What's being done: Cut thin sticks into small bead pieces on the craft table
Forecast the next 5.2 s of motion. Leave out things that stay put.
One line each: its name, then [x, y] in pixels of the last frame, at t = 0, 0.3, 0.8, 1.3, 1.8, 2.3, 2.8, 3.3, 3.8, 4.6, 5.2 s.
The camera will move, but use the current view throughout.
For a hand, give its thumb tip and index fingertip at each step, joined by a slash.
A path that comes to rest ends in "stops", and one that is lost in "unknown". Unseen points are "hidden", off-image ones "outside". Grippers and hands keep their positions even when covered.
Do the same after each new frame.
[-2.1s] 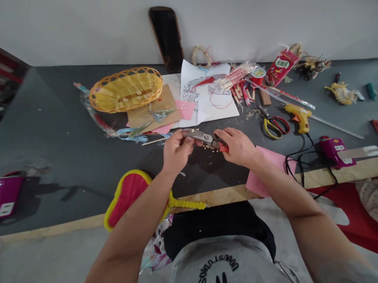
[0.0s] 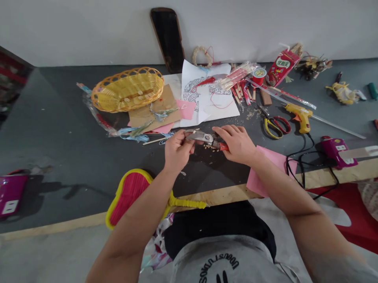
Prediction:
red-handled metal shears: [209, 139] [208, 140] [207, 139] [207, 140] [209, 139] [207, 139] [208, 139] [207, 138] [208, 140] [206, 141] [227, 117]
short thin wooden stick: [191, 134] [191, 134] [190, 133] [190, 133] [190, 134] [191, 133] [189, 134] [190, 133] [190, 133] [180, 135] hidden
left hand: [195, 136]/[197, 138] [195, 134]/[197, 138] [196, 134]/[194, 137] [195, 134]/[196, 138] [195, 135]/[195, 138] [196, 133]/[195, 137] [195, 134]/[195, 139] [195, 133]/[194, 138] [196, 134]/[197, 139] [190, 133]/[192, 141] [203, 138]/[198, 139]
right hand: [223, 146]/[212, 129] [223, 148]/[212, 133] [222, 147]/[212, 131] [222, 149]/[212, 135] [223, 146]/[212, 130] [222, 148]/[213, 135] [223, 147]/[212, 130] [222, 147]/[212, 133] [222, 149]/[212, 134] [219, 150]/[211, 140] [228, 128]/[232, 117]

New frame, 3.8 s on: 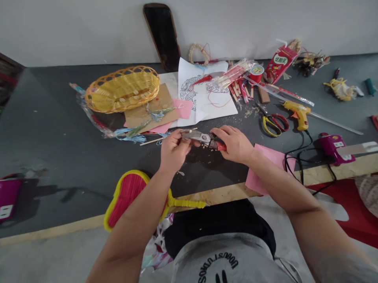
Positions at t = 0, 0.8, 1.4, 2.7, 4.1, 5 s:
red-handled metal shears: [206, 139] [205, 140] [225, 116] [227, 116] [214, 124] [207, 129]
short thin wooden stick: [188, 133] [178, 135] hidden hidden hidden hidden
left hand: [194, 134]/[195, 138] [188, 132]/[190, 140] [201, 138]/[196, 139] unknown
right hand: [221, 148]/[210, 133] [218, 149]/[210, 139] [227, 127]/[230, 115] [229, 124]/[233, 129] [220, 133]/[228, 138] [214, 139]/[219, 142]

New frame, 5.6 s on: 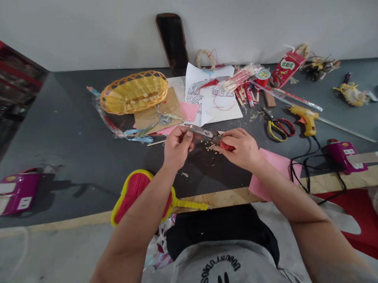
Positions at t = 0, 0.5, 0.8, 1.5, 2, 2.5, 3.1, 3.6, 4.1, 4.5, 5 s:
red-handled metal shears: [210, 135] [209, 137] [210, 140] stops
short thin wooden stick: [190, 129] [192, 132] [193, 134] stops
left hand: [194, 131]/[192, 134] [198, 133]/[197, 136] [199, 136]/[199, 139] [201, 139]/[199, 143] [201, 142]/[197, 144] [202, 139]/[200, 143] [202, 137]/[200, 140] [201, 140]/[198, 143] [201, 136]/[196, 139] [201, 141]/[196, 141] [202, 137]/[198, 139]
right hand: [216, 146]/[222, 149] [215, 148]/[220, 145] [213, 151]/[213, 131] [220, 151]/[214, 132] [222, 152]/[213, 137] [220, 151]/[214, 132] [221, 151]/[214, 135] [221, 151]/[214, 133] [220, 150]/[215, 134] [220, 151]/[214, 133] [218, 151]/[214, 137]

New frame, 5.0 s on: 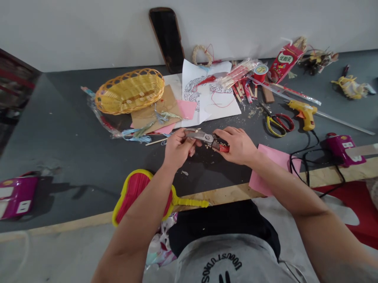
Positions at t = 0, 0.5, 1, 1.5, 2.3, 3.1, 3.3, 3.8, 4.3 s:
red-handled metal shears: [210, 139] [210, 141] [209, 141] [211, 141] [211, 140] [212, 135] [215, 129] [213, 137] [213, 138]
short thin wooden stick: [193, 134] [194, 135] [193, 134] [194, 135] [194, 134] [189, 132] [180, 127] [201, 132] [201, 134]
left hand: [200, 135]/[196, 137] [200, 140]/[196, 141] [200, 138]/[196, 141] [200, 141]/[197, 141] [200, 136]/[197, 143] [193, 130]/[189, 136] [184, 126]/[184, 134] [199, 136]/[201, 140] [199, 136]/[201, 140]
right hand: [217, 149]/[213, 134] [219, 148]/[212, 130] [217, 149]/[212, 134] [218, 149]/[212, 131] [217, 150]/[213, 136] [222, 143]/[222, 140] [225, 140]/[223, 136] [224, 143]/[224, 141] [225, 144]/[221, 141]

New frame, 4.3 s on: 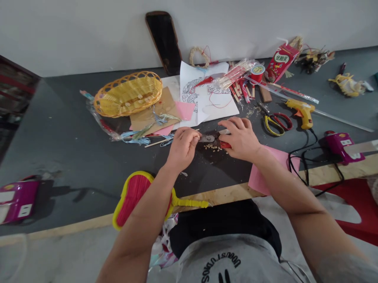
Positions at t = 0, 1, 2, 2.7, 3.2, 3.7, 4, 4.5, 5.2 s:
red-handled metal shears: [211, 138] [217, 124] [210, 135] [208, 138] stops
short thin wooden stick: [199, 134] [179, 128] [192, 131] [191, 132] stops
left hand: [197, 137]/[200, 140] [184, 127]/[184, 135] [197, 132]/[195, 134] [198, 134]/[195, 137] [198, 134]/[197, 139] [198, 137]/[195, 139] [198, 138]/[197, 141] [200, 136]/[196, 137] [200, 137]/[198, 140]
right hand: [224, 144]/[220, 142] [222, 135]/[221, 133] [217, 145]/[215, 141] [214, 147]/[215, 141] [216, 146]/[210, 134] [217, 146]/[209, 131] [216, 147]/[209, 132] stops

